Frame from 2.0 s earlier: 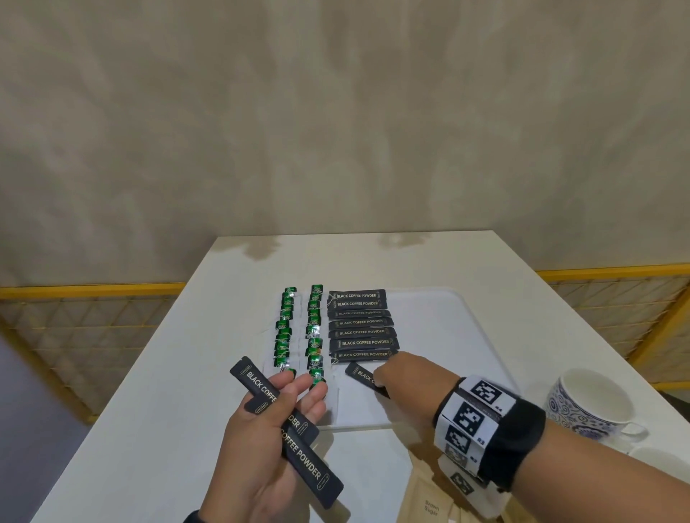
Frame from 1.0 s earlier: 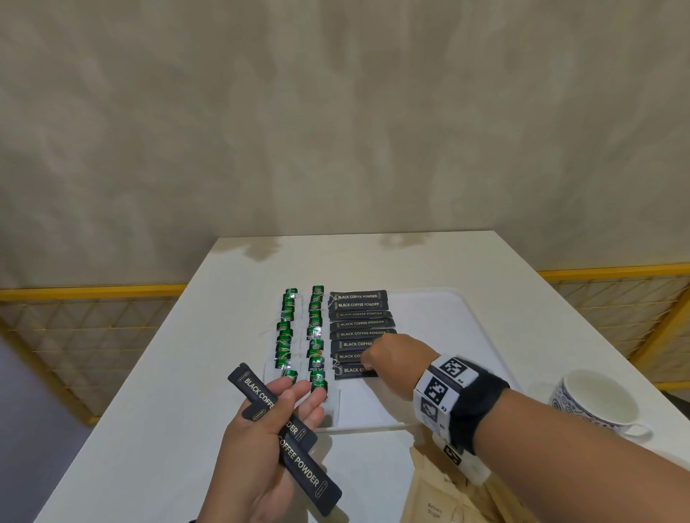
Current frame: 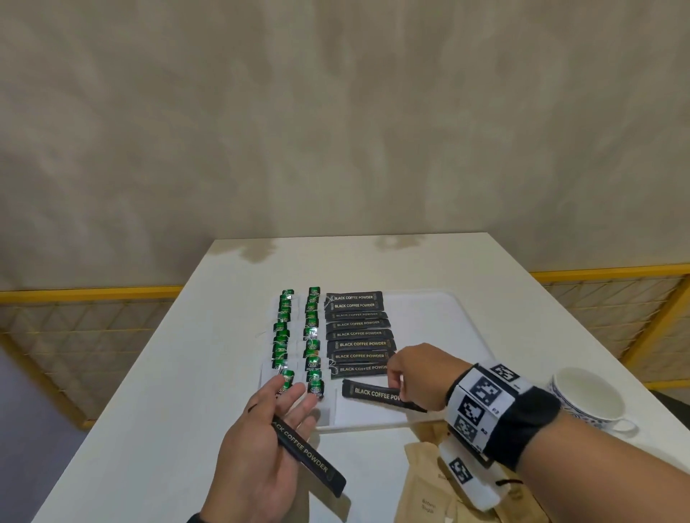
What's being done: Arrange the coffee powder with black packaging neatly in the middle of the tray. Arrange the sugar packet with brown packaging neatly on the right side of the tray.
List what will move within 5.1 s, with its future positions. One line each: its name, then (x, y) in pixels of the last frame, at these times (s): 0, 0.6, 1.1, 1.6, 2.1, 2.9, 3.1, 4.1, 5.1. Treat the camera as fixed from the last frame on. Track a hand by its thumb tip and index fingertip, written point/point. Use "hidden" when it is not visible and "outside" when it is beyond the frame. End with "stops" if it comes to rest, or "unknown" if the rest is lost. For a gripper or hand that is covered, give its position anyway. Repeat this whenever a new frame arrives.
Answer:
black coffee powder stick: (382, 396) (361, 385) (355, 383) (360, 382) stops
black coffee powder stick: (306, 455) (306, 458) (303, 460) (321, 429) (368, 404) (361, 400) (359, 400) (391, 413) (391, 413)
left hand: (278, 383)/(292, 373) (281, 384)/(295, 373) (279, 385)/(294, 376) (268, 371)/(298, 345) (277, 395)/(276, 378) (277, 403)/(279, 391) (276, 405)/(278, 393) (359, 438)/(364, 443) outside/(404, 519)
right hand: (409, 380)/(393, 385) (386, 400)/(375, 397) (382, 399)/(365, 392) (319, 447)/(322, 421) (386, 399)/(380, 395) (379, 425)/(372, 413) (381, 425)/(373, 413) (495, 420)/(470, 378) outside/(469, 514)

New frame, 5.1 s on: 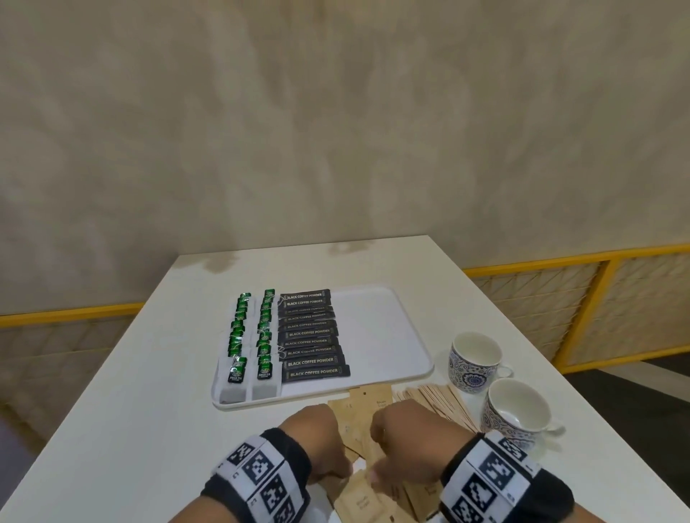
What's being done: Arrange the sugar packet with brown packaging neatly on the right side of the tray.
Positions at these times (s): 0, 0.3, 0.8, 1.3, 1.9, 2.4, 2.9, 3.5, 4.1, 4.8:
left hand: (348, 470)/(333, 459) (334, 445)/(317, 440) (316, 427)/(321, 401) (329, 417)/(333, 385) (290, 439)/(304, 410) (312, 431)/(333, 404) (323, 426)/(323, 419) (359, 433)/(349, 422) (346, 439)/(339, 421) (305, 396)/(302, 381)
right hand: (371, 473)/(381, 445) (365, 416)/(377, 382) (335, 407)/(342, 405) (345, 396)/(346, 399) (387, 452)/(372, 415) (369, 398)/(344, 377) (357, 417)/(385, 382) (371, 418)/(381, 409) (363, 429)/(358, 408) (365, 380)/(357, 376)

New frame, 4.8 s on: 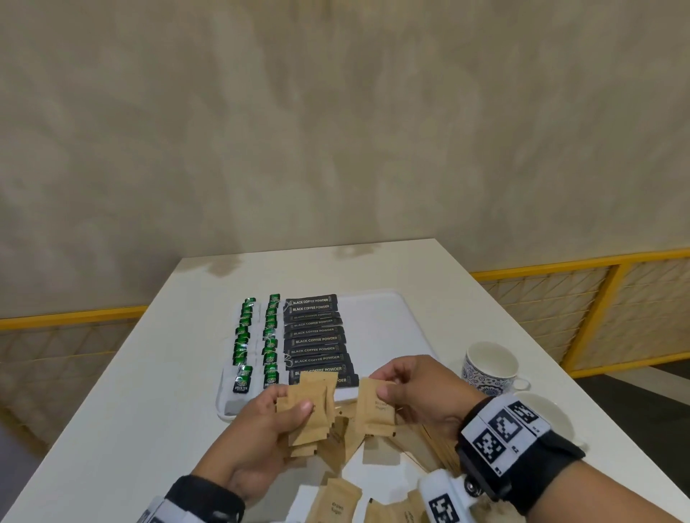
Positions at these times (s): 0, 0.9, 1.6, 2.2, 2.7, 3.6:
brown sugar packet: hidden hidden hidden hidden (338, 434) (351, 339)
brown sugar packet: hidden (287, 398) (281, 424) (268, 436) (260, 417) (273, 353)
bunch of brown sugar packets: (361, 498) (361, 498) (347, 505) (348, 494) (351, 453) (351, 453)
left hand: (315, 412)/(312, 395) (305, 421)/(319, 405) (299, 443)/(314, 433) (284, 454)/(305, 447) (280, 434)/(300, 427) (311, 367)/(312, 365)
right hand: (376, 394)/(368, 390) outside/(362, 499) (368, 522)/(339, 474) (366, 512)/(334, 481) (336, 431)/(336, 419) (354, 348)/(345, 334)

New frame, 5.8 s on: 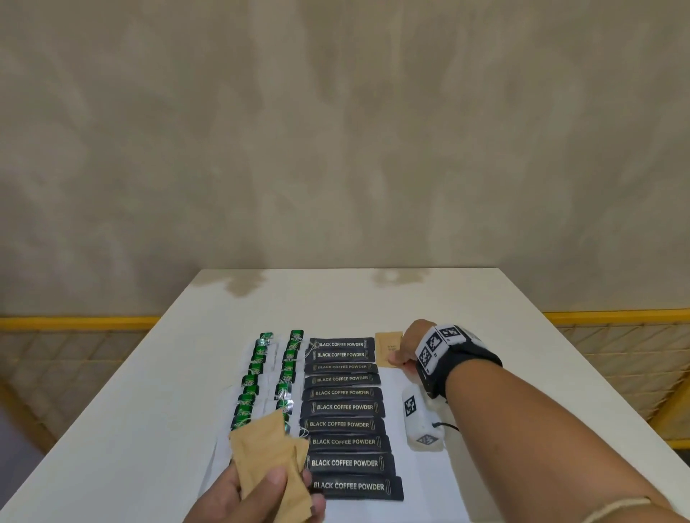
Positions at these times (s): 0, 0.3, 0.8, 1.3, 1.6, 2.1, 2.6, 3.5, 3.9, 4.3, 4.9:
brown sugar packet: hidden hidden (317, 445) (340, 418) (344, 406) (383, 385) (391, 370) (391, 370) (392, 364) stops
brown sugar packet: hidden (272, 419) (302, 408) (309, 388) (305, 381) (295, 385) (292, 389) (312, 394) (326, 392) (347, 396) (398, 386)
brown sugar packet: hidden hidden hidden (337, 458) (338, 451) (326, 444) (320, 449) (333, 454) (335, 455) (348, 459) (331, 459)

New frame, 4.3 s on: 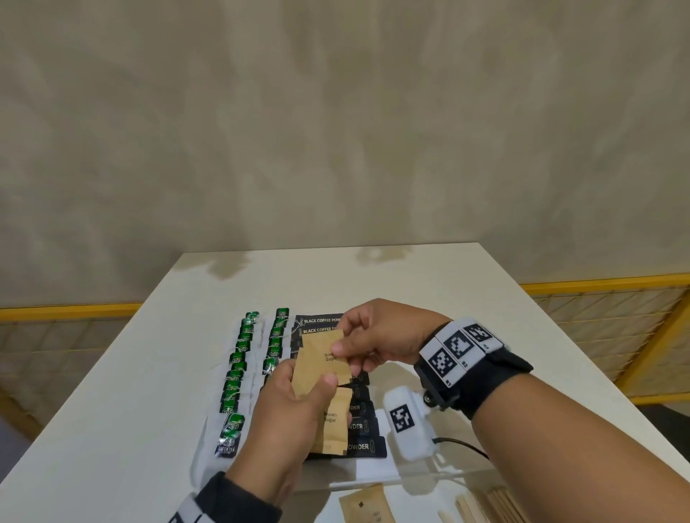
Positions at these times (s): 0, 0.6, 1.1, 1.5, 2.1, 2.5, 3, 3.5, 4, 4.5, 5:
brown sugar packet: (326, 357) (379, 352) (376, 348) stops
brown sugar packet: (333, 421) (317, 422) (310, 424) (317, 413) (352, 371) (390, 353) (381, 358) (381, 361) (381, 359) stops
brown sugar packet: hidden (296, 381) (292, 382) (290, 379) (274, 364) (267, 366) (271, 372) (288, 374) (336, 381) (384, 373) (384, 380)
left hand: (335, 373)/(325, 361) (318, 379)/(313, 375) (312, 379)/(307, 374) (305, 407)/(306, 377) (289, 371)/(283, 353) (279, 374)/(282, 361) (282, 379)/(283, 363) (292, 381)/(299, 374) (335, 391)/(338, 401) (310, 432)/(309, 449) (311, 514)/outside
right hand: (336, 352)/(343, 343) (386, 342)/(390, 341) (381, 338)/(386, 329) (380, 326)/(384, 323) (359, 378)/(366, 365) (403, 355)/(404, 359) (386, 357)/(403, 366) (391, 353)/(412, 361) (343, 379)/(357, 382) (388, 366)/(406, 379) (390, 375)/(405, 379)

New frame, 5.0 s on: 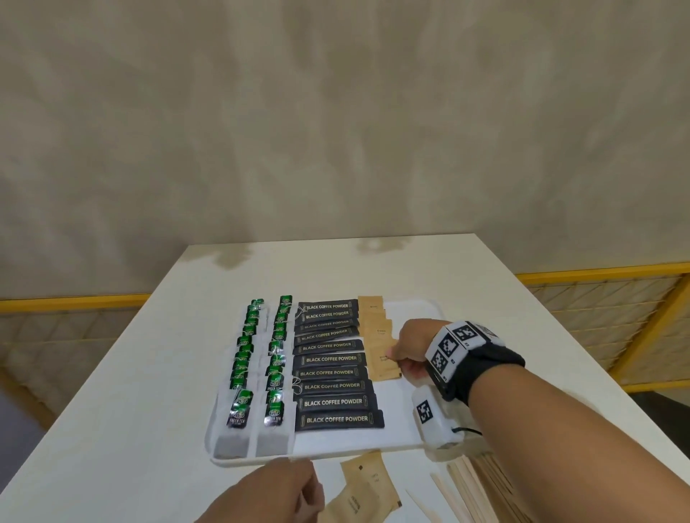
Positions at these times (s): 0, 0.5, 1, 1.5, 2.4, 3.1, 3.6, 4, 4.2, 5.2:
bunch of brown sugar packets: (364, 493) (364, 493) (364, 493) outside (368, 506) (338, 518) outside outside outside (332, 456)
left hand: (315, 476)/(312, 493) outside/(327, 513) outside outside outside outside outside outside/(310, 515) outside (322, 430)/(366, 442)
right hand: (388, 356)/(401, 359) (376, 395)/(391, 404) outside outside outside (356, 512)/(366, 504) (355, 492)/(358, 470) (337, 512)/(344, 458) (336, 513)/(343, 460) (329, 440)/(335, 421)

